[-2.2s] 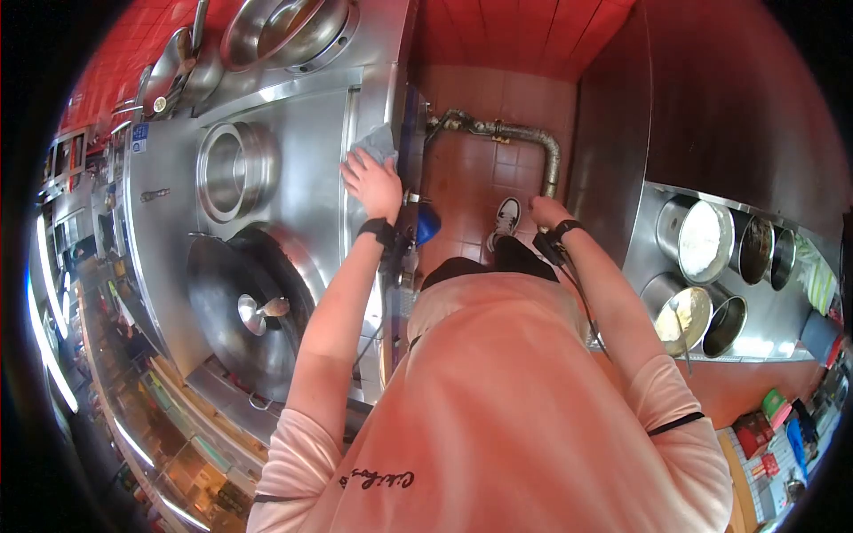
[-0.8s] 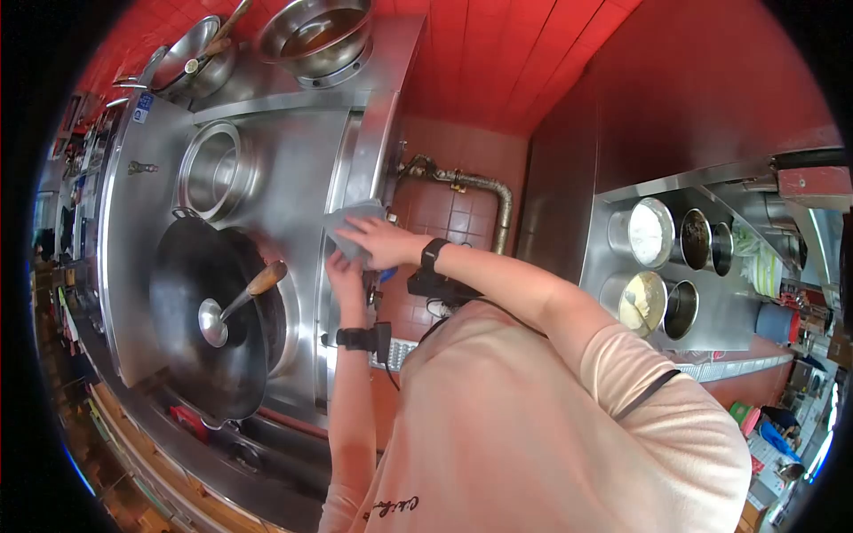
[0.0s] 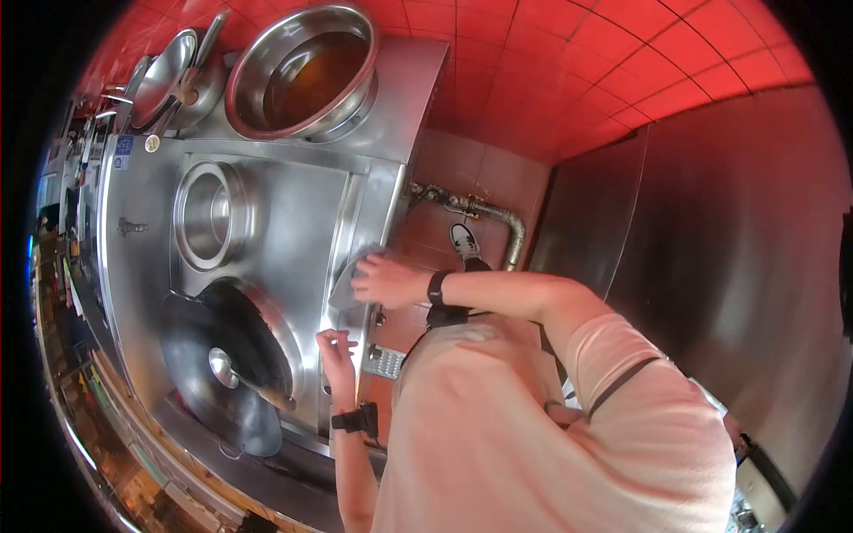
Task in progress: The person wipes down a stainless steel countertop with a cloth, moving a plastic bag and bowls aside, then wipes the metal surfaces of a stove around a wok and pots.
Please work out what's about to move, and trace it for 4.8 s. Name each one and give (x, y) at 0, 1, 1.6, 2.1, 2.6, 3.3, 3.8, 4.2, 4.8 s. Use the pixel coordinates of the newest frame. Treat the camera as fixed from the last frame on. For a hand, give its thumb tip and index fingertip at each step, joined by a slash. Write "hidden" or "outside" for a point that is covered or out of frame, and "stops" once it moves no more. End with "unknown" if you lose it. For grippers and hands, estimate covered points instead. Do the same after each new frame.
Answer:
gray cleaning cloth: (352, 282) (408, 72) (411, 92) (403, 96) (412, 62) (367, 140) (363, 151) (363, 165) (278, 146)
left hand: (342, 336)/(338, 337) (356, 340)/(340, 319) (362, 335)/(339, 319) (363, 336)/(339, 317) (360, 335)/(340, 315) (374, 330)/(339, 319) (366, 332)/(336, 323) stops
right hand: (379, 298)/(363, 299) (392, 95)/(386, 69) (403, 103)/(389, 89) (401, 119)/(399, 108) (408, 78)/(401, 70) (383, 167)/(368, 152) (388, 175)/(358, 158) (384, 173)/(352, 173) (289, 164)/(271, 154)

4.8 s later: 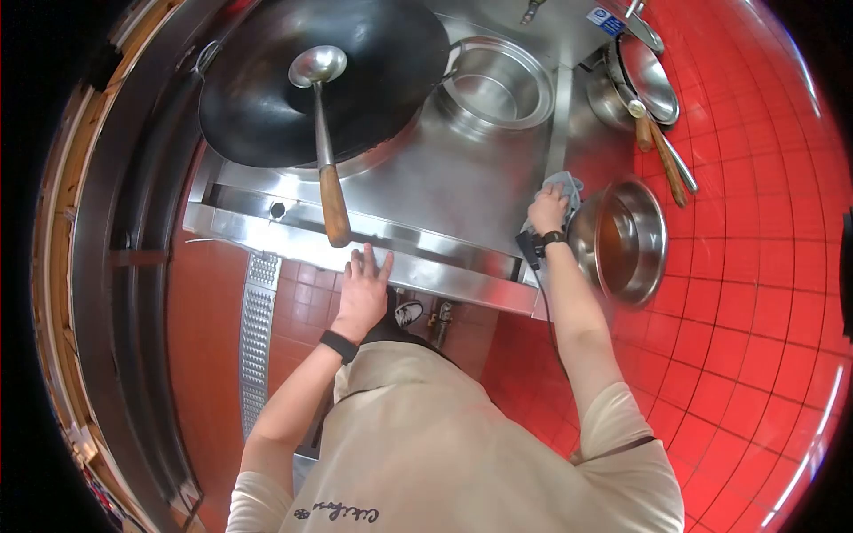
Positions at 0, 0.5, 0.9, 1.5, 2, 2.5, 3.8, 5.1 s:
gray cleaning cloth: (558, 195) (555, 181) (542, 266) (521, 298) (431, 268) (543, 309) (592, 318) (540, 287)
left hand: (379, 287)/(388, 252) (381, 288)/(389, 250) (380, 287)/(389, 252) (381, 289)/(391, 251) (372, 284)/(388, 250) (375, 284)/(380, 249) (371, 284)/(382, 250) (420, 288)/(428, 254)
right hand: (539, 201)/(551, 183) (537, 196)/(548, 183) (537, 287)/(544, 268) (517, 300)/(530, 288) (420, 297)/(420, 271) (544, 301)/(555, 287) (579, 313)/(608, 314) (534, 304)/(544, 277)

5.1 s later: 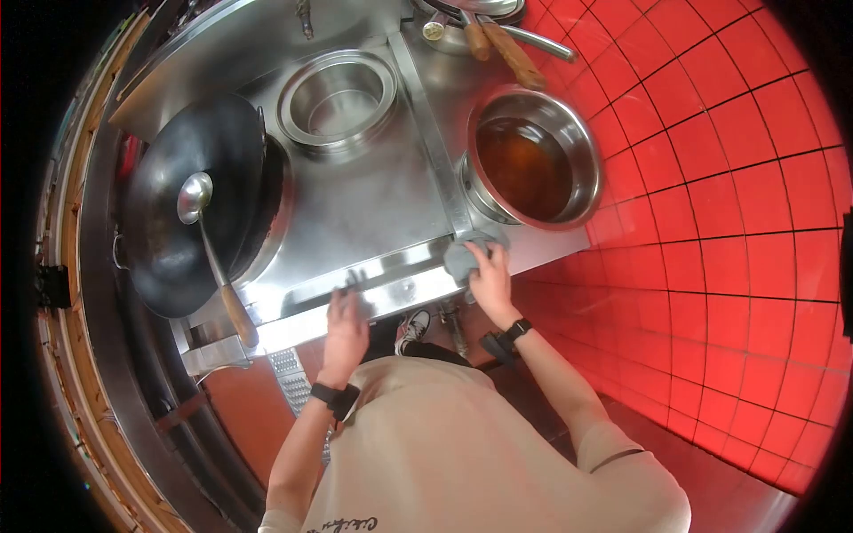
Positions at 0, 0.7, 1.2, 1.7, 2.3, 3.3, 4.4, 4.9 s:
gray cleaning cloth: (472, 253) (418, 176) (445, 126) (492, 94) hidden (497, 68) (440, 114) (405, 157)
left hand: (362, 322)/(350, 291) (414, 176)/(405, 159) (453, 147)/(458, 119) (451, 101)/(469, 95) (483, 118)/(502, 111) (494, 75)/(494, 72) (435, 133)/(431, 128) (401, 203)/(416, 180)
right hand: (478, 271)/(468, 243) (528, 264)/(528, 249) unknown

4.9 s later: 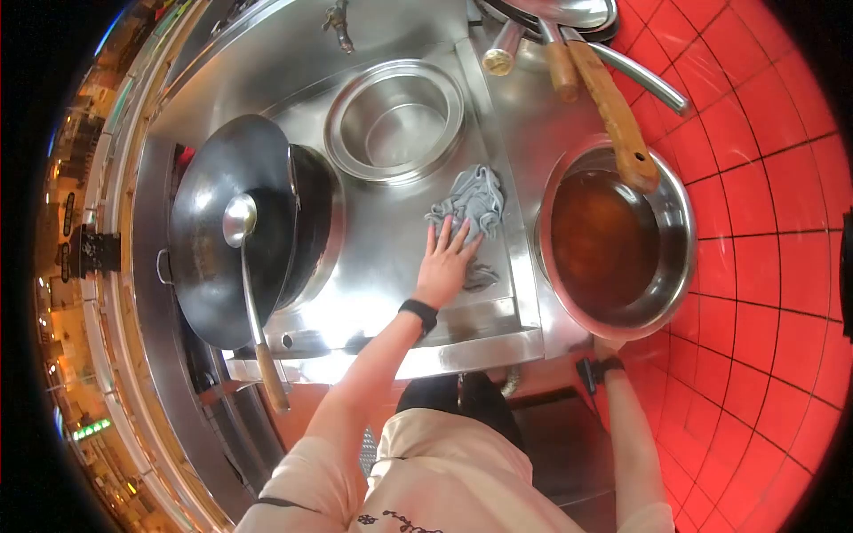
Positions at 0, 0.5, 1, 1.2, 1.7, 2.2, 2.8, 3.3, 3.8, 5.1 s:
gray cleaning cloth: (469, 204) (470, 136) (469, 225) (469, 232) (484, 168) (473, 183) (454, 250) (476, 268) (389, 240) (387, 260)
left hand: (460, 258)/(480, 234) (484, 171)/(479, 153) (474, 253)/(474, 241) (462, 255)/(448, 227) (494, 149)/(476, 133) (492, 193)/(479, 170) (448, 280)/(457, 258) (474, 298)/(488, 286) (395, 241)/(396, 224) (381, 288)/(373, 261)

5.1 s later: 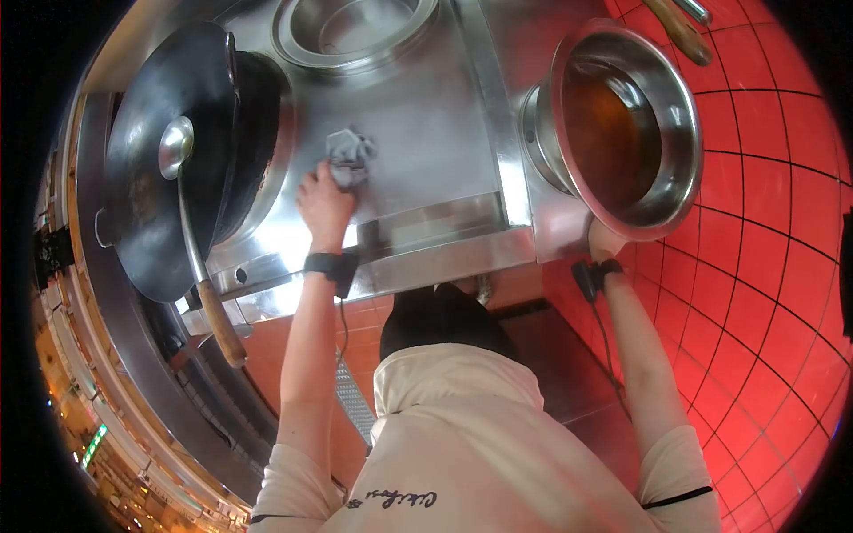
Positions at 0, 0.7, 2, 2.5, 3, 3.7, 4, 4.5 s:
gray cleaning cloth: (346, 159) (438, 261) (501, 282) (649, 204) (587, 239) (568, 250) (519, 256) (623, 223)
left hand: (342, 192)/(330, 161) (416, 289)/(421, 239) (483, 317)/(470, 242) (363, 324)/(366, 289) (358, 309)/(363, 272) (352, 296)/(357, 260) (357, 298)/(358, 258) (359, 301)/(361, 255)
right hand: (596, 204)/(611, 195) (606, 196)/(613, 193) (510, 295)/(489, 288) (647, 207)/(653, 187) (583, 268)/(590, 243) (554, 279)/(557, 252) (536, 287)/(523, 271) (628, 237)/(638, 220)

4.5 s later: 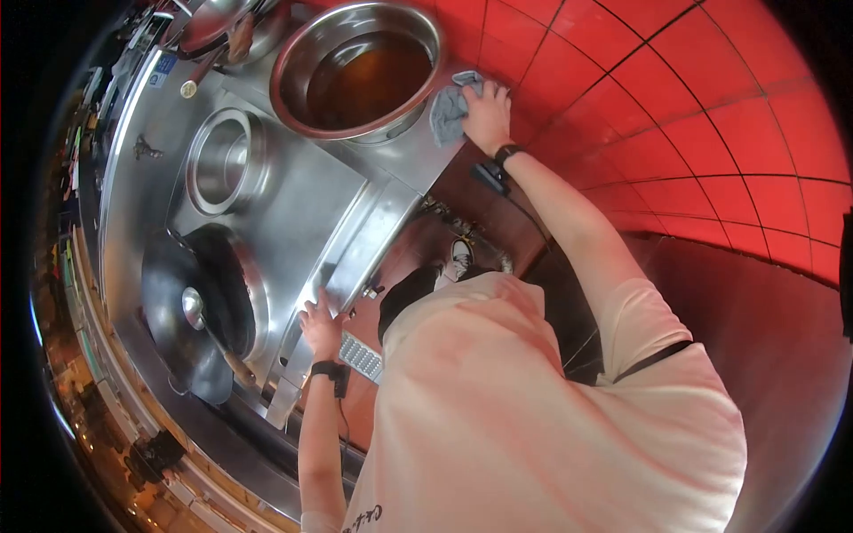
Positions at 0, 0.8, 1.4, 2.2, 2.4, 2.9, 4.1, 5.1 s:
gray cleaning cloth: (456, 109) (346, 278) (376, 230) (291, 367) (291, 368) (319, 312) (302, 204) (298, 222)
left hand: (343, 319)/(319, 287) (338, 329)/(314, 314) (340, 346)/(314, 322) (364, 390)/(360, 382) (361, 400)/(347, 395) (312, 358)/(292, 342) (298, 367)/(296, 356) (312, 361)/(294, 344)
right hand: (472, 113)/(463, 95) (383, 261)/(345, 278) (404, 227)/(374, 242) (315, 369)/(300, 380) (315, 374)/(299, 384) (353, 304)/(333, 316) (315, 218)/(291, 192) (322, 217)/(296, 229)

